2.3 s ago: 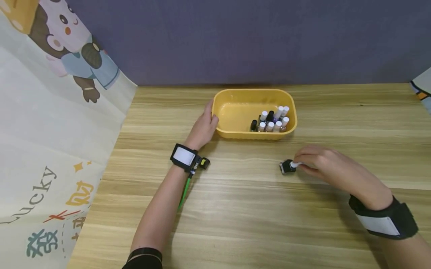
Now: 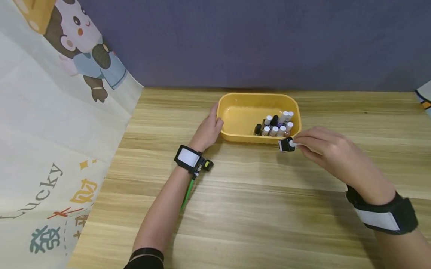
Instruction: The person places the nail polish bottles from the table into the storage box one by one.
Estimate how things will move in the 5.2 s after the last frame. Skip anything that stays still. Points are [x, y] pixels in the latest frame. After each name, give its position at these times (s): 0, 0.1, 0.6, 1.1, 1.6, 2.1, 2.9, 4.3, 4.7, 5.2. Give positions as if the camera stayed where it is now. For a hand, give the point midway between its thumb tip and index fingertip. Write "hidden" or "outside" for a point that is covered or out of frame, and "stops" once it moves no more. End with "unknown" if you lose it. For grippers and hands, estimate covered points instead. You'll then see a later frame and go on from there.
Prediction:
black nail polish bottle with white cap: [288, 145] [287, 144] [283, 137] [278, 131] [275, 126] [273, 125] [269, 122] [264, 117] [261, 119] [260, 120]
right hand: [300, 147] [299, 146] [294, 140] [291, 135] [287, 129] [284, 126] [280, 123] [274, 118] [270, 118] [267, 120]

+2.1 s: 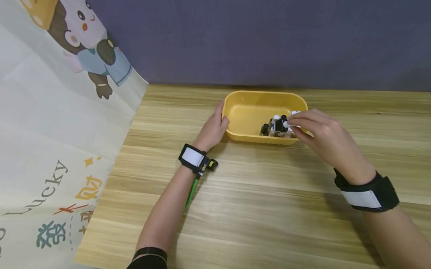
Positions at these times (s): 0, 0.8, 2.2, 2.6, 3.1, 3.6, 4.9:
black nail polish bottle with white cap: [281, 126] [278, 123] [272, 118] [269, 119] [267, 120] [267, 121] [265, 123]
right hand: [293, 128] [289, 124] [282, 118] [278, 118] [275, 120] [273, 121] [271, 121]

